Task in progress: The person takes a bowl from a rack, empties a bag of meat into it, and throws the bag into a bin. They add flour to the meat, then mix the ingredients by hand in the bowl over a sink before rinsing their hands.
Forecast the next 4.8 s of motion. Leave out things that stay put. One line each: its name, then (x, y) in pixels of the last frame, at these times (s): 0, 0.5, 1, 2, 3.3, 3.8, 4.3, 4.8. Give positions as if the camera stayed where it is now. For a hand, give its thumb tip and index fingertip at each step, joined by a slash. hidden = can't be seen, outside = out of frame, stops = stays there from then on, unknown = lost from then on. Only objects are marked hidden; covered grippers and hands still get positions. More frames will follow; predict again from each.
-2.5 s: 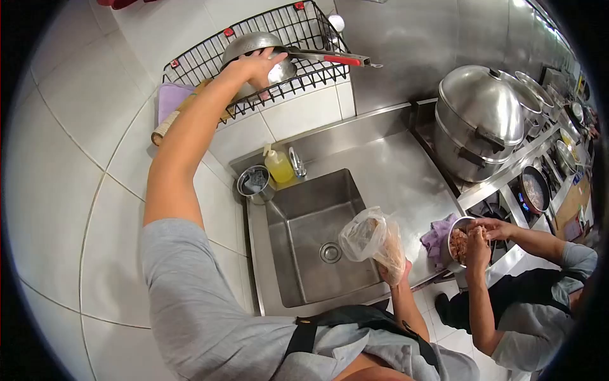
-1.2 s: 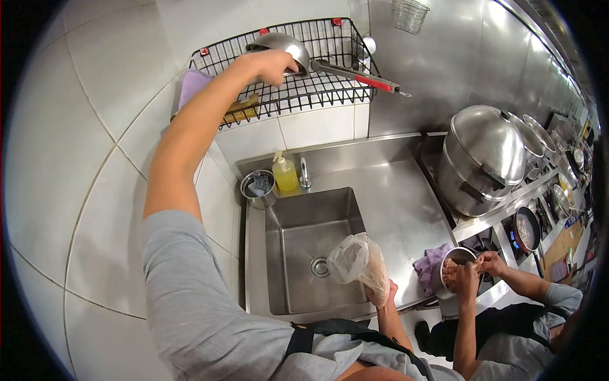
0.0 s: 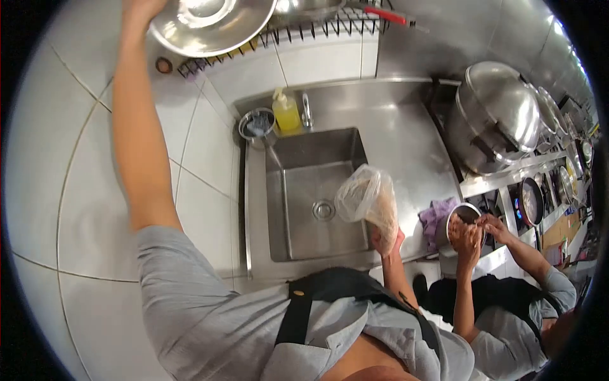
stainless steel mixing bowl: (211, 13) (323, 216) (395, 189) (407, 189) stops
clear plastic bag: (371, 203) (386, 213) (424, 179) (414, 178) (424, 177) (432, 174) (414, 175) (409, 183)
slab of raw minced meat: (383, 217) (399, 228) (428, 181) (411, 184) (422, 182) (434, 178) (408, 188) (403, 198)
metal strainer with red handle: (306, 8) hidden hidden (290, 9) (290, 16) stops
left hand: outside (299, 205)/(298, 203) (380, 188)/(379, 188) (237, 2)/(229, 3) (437, 139)/(438, 140) (438, 149)/(438, 153) (437, 143)/(437, 147) (422, 152)/(423, 155)
right hand: (394, 223)/(384, 218) (409, 231)/(396, 223) (430, 186)/(442, 162) (414, 178)/(414, 164) (430, 181)/(437, 155) (426, 189)/(441, 171) (425, 177)/(425, 170) (421, 179)/(426, 163)

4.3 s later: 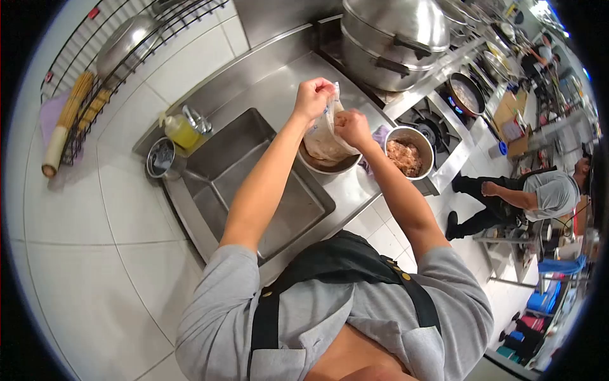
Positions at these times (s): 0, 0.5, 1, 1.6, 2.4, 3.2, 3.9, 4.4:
stainless steel mixing bowl: (330, 149) (330, 149) (323, 151) (331, 203) (389, 220) (331, 175) (336, 161) (326, 140)
clear plastic bag: (326, 129) (326, 138) (324, 119) (366, 180) (418, 351) (421, 325) stops
slab of raw minced meat: (326, 145) (327, 157) (318, 157) (326, 210) (394, 227) (339, 176) (337, 160) (333, 140)
left hand: (334, 86)/(336, 90) (322, 103)/(325, 105) (311, 166)/(305, 164) (308, 218)/(312, 206) (366, 233)/(376, 222) (331, 206)/(326, 192) (319, 184)/(321, 184) (310, 163)/(308, 154)
right hand: (340, 124)/(337, 117) (338, 127)/(335, 110) (329, 116)/(334, 114) (398, 157)/(395, 168) (417, 364)/(414, 371) (424, 339)/(420, 340) (429, 280)/(434, 277) (474, 296)/(467, 284)

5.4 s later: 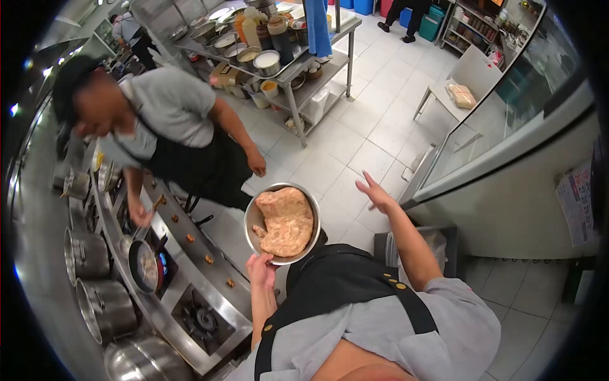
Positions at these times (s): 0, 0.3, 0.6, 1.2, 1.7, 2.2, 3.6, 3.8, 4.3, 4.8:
stainless steel mixing bowl: (283, 224) (285, 139) (266, 110) (230, 98) (221, 74) (221, 67) (217, 62) stops
slab of raw minced meat: (285, 222) (286, 137) (267, 109) (230, 97) (220, 73) (221, 66) (217, 62) stops
metal spoon: hidden hidden hidden (241, 35) (239, 41) (239, 36) (243, 43) (246, 50) (225, 44) (243, 48)
blue towel: (317, 25) (317, 25) outside (347, 5) stops
left hand: (270, 256)/(265, 247) (271, 164)/(270, 156) (257, 131)/(255, 126) (231, 110)/(228, 112) (210, 86)/(211, 85) (210, 77)/(210, 77) (205, 72)/(206, 72) stops
right hand: (355, 184)/(365, 173) (311, 59)/(329, 46) (306, 10)/outside (341, 2)/outside (245, 37)/(246, 36) (242, 39)/(244, 39) (244, 45)/(246, 45) (248, 50)/(248, 52) (231, 46)/(231, 46) (245, 49)/(245, 51)

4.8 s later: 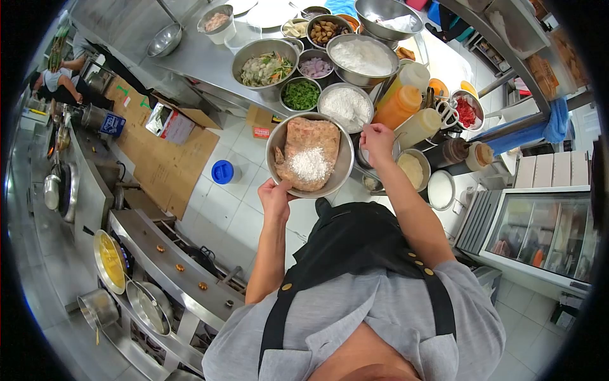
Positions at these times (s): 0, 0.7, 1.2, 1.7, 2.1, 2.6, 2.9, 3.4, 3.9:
metal spoon: (360, 122) (359, 101) (360, 117) (357, 118) (363, 116) (362, 100) (357, 99) (356, 106) (356, 115)
right hand: (363, 127)/(363, 131) (367, 115)/(370, 116) (374, 129)/(371, 134) (364, 122)/(365, 125) (372, 126)/(371, 130) (370, 108)/(372, 110) (363, 107)/(366, 108) (369, 117)/(366, 119) (358, 120)/(355, 115)

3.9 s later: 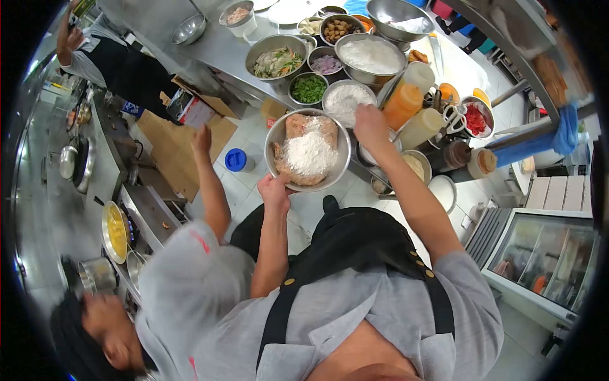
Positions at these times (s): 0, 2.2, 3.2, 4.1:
stainless steel mixing bowl: (307, 150) outside outside outside
slab of raw minced meat: (307, 149) outside outside outside
left hand: (287, 176)/(288, 169) outside outside outside
right hand: (358, 116)/(356, 110) outside outside outside

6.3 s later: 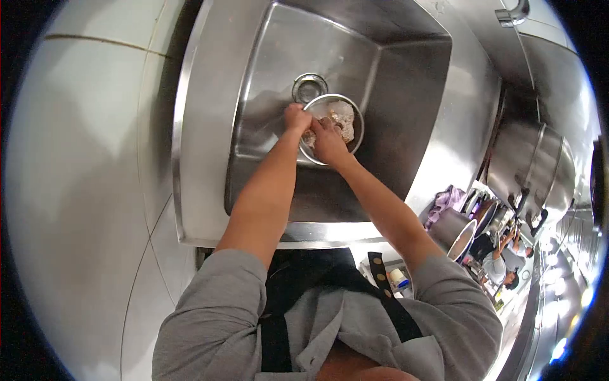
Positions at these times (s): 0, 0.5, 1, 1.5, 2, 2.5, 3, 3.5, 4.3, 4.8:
stainless steel mixing bowl: (330, 130) (331, 132) (329, 136) (331, 134) (329, 135) (328, 134) (330, 132) (330, 136) (334, 136) (326, 142)
slab of raw minced meat: (333, 124) (328, 131) (329, 132) (325, 138) (326, 128) (319, 129) (328, 129) (323, 134) (325, 135) (334, 150)
right hand: (319, 138)/(318, 120) (330, 137)/(337, 121) (324, 152)/(335, 115) (328, 135)/(338, 125) (317, 123)/(330, 113) (317, 140)/(319, 109) (328, 144)/(342, 126) (330, 135)/(332, 135) (322, 132)/(339, 110) (343, 146)/(356, 133)

